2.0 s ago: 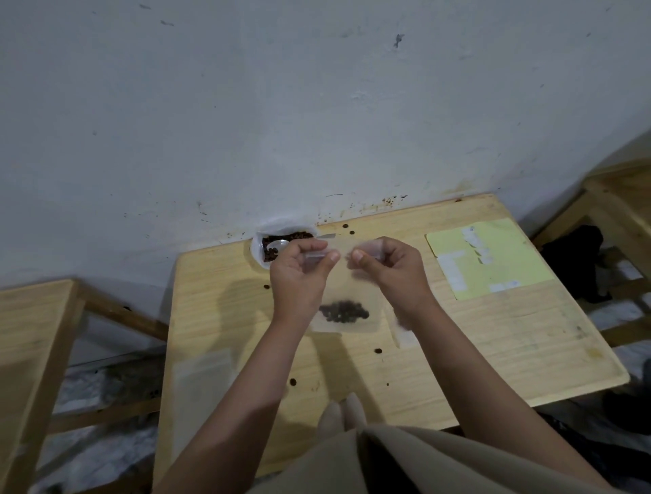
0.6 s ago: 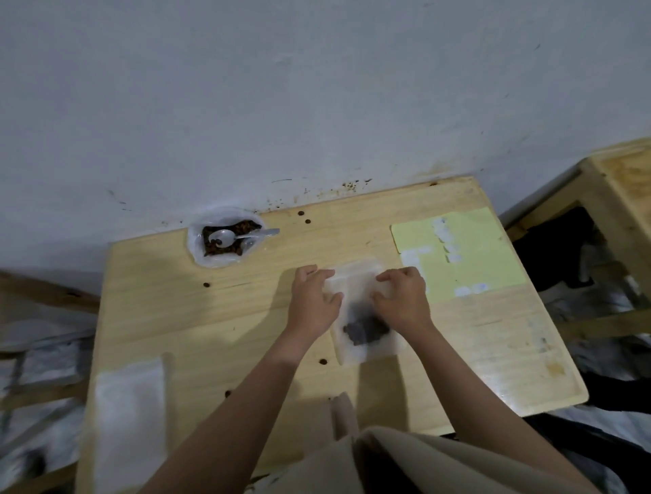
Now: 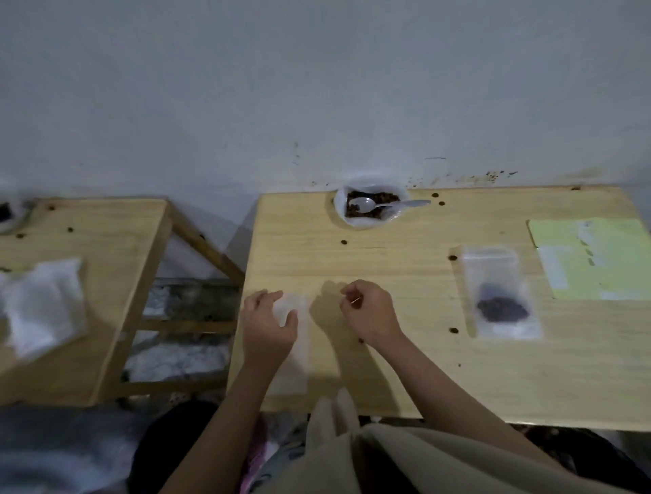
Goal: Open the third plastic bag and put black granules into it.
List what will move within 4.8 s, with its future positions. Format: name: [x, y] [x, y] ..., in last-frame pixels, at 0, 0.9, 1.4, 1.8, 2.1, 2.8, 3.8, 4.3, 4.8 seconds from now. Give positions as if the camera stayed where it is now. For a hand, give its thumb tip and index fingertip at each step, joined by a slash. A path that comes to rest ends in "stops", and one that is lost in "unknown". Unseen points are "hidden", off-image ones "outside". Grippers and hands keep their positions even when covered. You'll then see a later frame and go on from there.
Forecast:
translucent zip bag: [285, 344] [276, 347] [307, 313] [376, 221] [399, 219] [421, 232] [384, 233] [369, 235] [358, 240]
left hand: [295, 311]/[282, 303] [271, 332]/[260, 314] [298, 279]/[301, 269] [384, 217]/[376, 213] [386, 213]/[391, 205] [396, 230]/[404, 222] [396, 274]/[353, 206] [384, 274]/[339, 208] [377, 257]/[336, 218]
right hand: [345, 299]/[343, 293] [300, 309]/[310, 305] [335, 275]/[337, 280] [381, 240]/[397, 242] [398, 229]/[406, 232] [440, 203]/[439, 205] [409, 234]/[418, 212] [388, 232]/[398, 211] [415, 207]/[419, 215]

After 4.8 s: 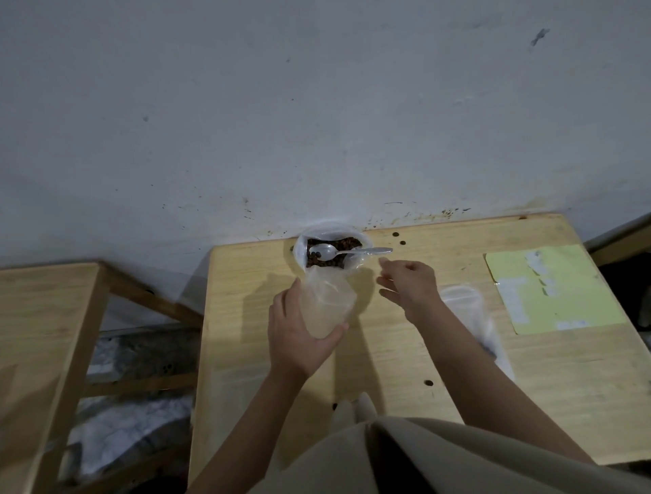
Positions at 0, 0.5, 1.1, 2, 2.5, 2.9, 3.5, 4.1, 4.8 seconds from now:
translucent zip bag: [323, 308] [322, 308] [316, 305] [306, 301] [304, 293] [310, 294] [312, 286] [307, 287] [311, 292]
metal spoon: [348, 252] [341, 250] [349, 248] [355, 256] [367, 249] [363, 244] [356, 253] [372, 245] [360, 241]
left hand: [345, 323]/[298, 279] [345, 320]/[302, 279] [338, 316]/[289, 270] [326, 312]/[279, 270] [324, 302]/[281, 256] [330, 302]/[285, 256] [332, 301]/[300, 259] [330, 300]/[295, 255] [333, 301]/[300, 262]
right hand: [379, 261]/[384, 268] [359, 256]/[363, 255] [364, 238]/[358, 243] [375, 254]/[371, 255] [392, 246]/[385, 243] [374, 250]/[367, 244] [376, 249]/[369, 248] [401, 242]/[393, 240] [373, 242]/[369, 238]

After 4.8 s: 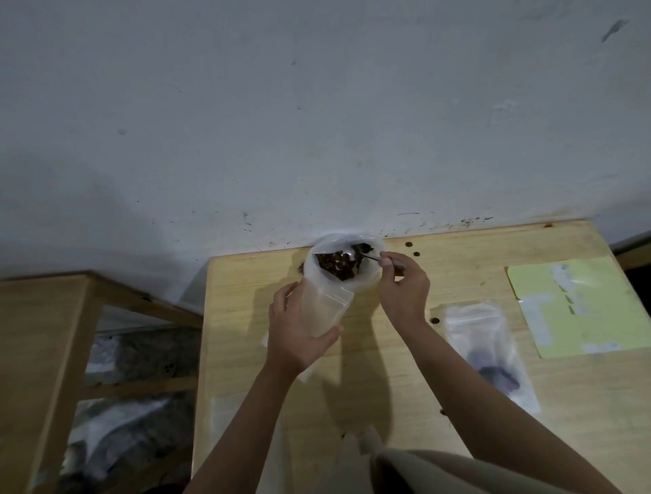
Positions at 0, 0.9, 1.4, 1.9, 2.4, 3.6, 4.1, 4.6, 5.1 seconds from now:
translucent zip bag: [318, 315] [311, 311] [331, 301] [330, 299] [371, 325] [448, 358] [474, 368] [471, 359] [477, 356]
metal spoon: [372, 258] [392, 265] [398, 254] [370, 259] hidden [364, 259] stops
left hand: [343, 327]/[306, 280] [337, 327]/[299, 278] [360, 324]/[316, 273] [364, 320]/[312, 267] [360, 306]/[346, 281] [453, 327]/[454, 322] [448, 345]/[455, 327] [463, 361]/[452, 319] [472, 354]/[460, 321]
right hand: [386, 258]/[381, 254] [421, 267]/[413, 264] [425, 259]/[416, 256] [391, 269]/[396, 258] [418, 289]/[418, 299] [471, 328]/[482, 325] [507, 337]/[528, 319] [512, 365]/[508, 339] [511, 360]/[513, 337]

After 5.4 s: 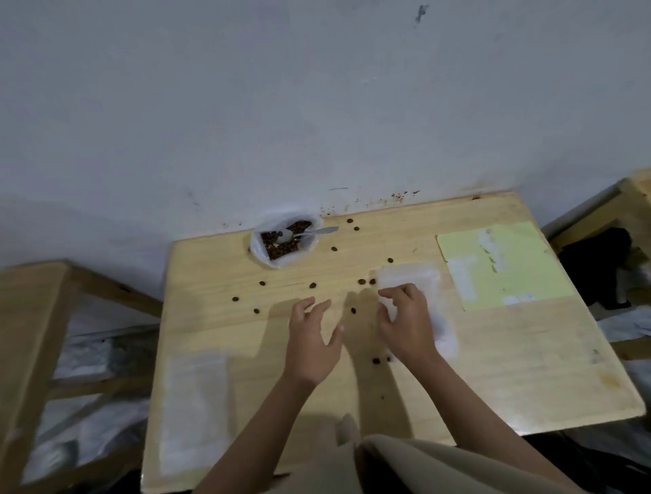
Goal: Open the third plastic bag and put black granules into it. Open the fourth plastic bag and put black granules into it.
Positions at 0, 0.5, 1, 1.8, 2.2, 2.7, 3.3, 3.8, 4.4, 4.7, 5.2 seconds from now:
translucent zip bag: [195, 410] [212, 400] [211, 403] [234, 335] [282, 288] [307, 260] [309, 275] [305, 305] [276, 308] [321, 301] [322, 285]
left hand: [340, 323]/[330, 299] [200, 415]/[182, 397] [199, 410]/[179, 382] [192, 332]/[188, 317] [268, 279]/[260, 283] [296, 273]/[292, 260] [302, 265]/[297, 260] [301, 278]/[302, 255] [292, 275]/[298, 253] [308, 288]/[318, 257] [344, 326]/[286, 247]
right hand: [382, 307]/[380, 294] [222, 381]/[227, 383] [216, 379]/[217, 373] [241, 317]/[240, 326] [284, 301]/[284, 301] [303, 282]/[305, 281] [317, 270]/[321, 277] [315, 287]/[308, 280] [317, 277]/[306, 273] [343, 266]/[328, 264] [332, 278]/[343, 267]

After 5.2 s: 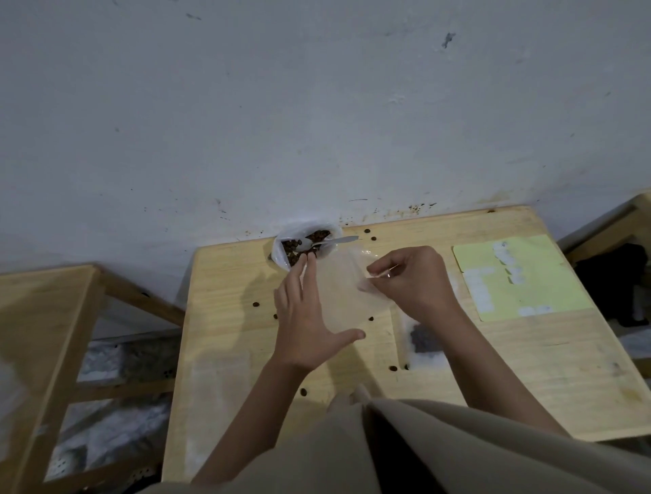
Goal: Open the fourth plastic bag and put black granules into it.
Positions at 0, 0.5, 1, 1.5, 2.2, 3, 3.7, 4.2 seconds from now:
translucent zip bag: [346, 290] [338, 294] [330, 284] [322, 297] [288, 295] [297, 281] [293, 289] [295, 296]
metal spoon: [324, 242] [324, 242] [324, 242] [324, 242] [324, 242] [315, 254] [346, 247] [337, 240]
left hand: [368, 330]/[314, 253] [350, 329]/[303, 269] [337, 323]/[290, 265] [331, 336]/[289, 280] [310, 310]/[277, 267] [318, 287]/[285, 244] [316, 300]/[280, 248] [317, 305]/[278, 255]
right hand: [358, 282]/[369, 272] [343, 296]/[359, 268] [349, 272]/[349, 267] [329, 299]/[340, 274] [343, 245]/[357, 248] [330, 245]/[324, 249] [370, 237]/[360, 241] [351, 235]/[347, 234]

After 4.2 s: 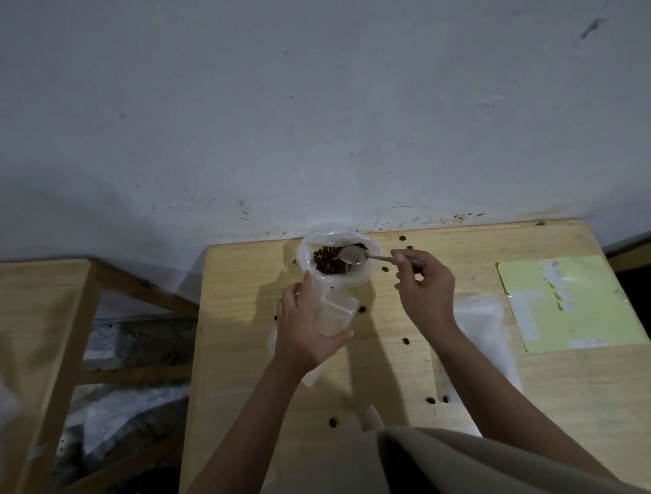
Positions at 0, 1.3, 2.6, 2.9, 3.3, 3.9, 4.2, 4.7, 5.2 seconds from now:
translucent zip bag: [328, 319] [333, 310] [336, 307] [336, 308] [333, 311] [336, 300] [327, 303] [338, 299] [378, 343]
metal spoon: [379, 258] [402, 272] [364, 268] [348, 267] [364, 260] [406, 270] [392, 271] [379, 277] hidden
left hand: [353, 331]/[308, 268] [359, 326]/[315, 263] [362, 324]/[327, 265] [360, 324]/[324, 268] [359, 326]/[321, 270] [365, 317]/[319, 254] [354, 324]/[310, 262] [365, 310]/[314, 262] [352, 313]/[349, 312]
right hand: [399, 255]/[394, 252] [435, 264]/[424, 266] [384, 259]/[375, 265] [366, 260]/[361, 265] [389, 256]/[381, 260] [440, 265]/[430, 269] [410, 263]/[404, 263] [390, 273]/[388, 274] [410, 313]/[410, 321]

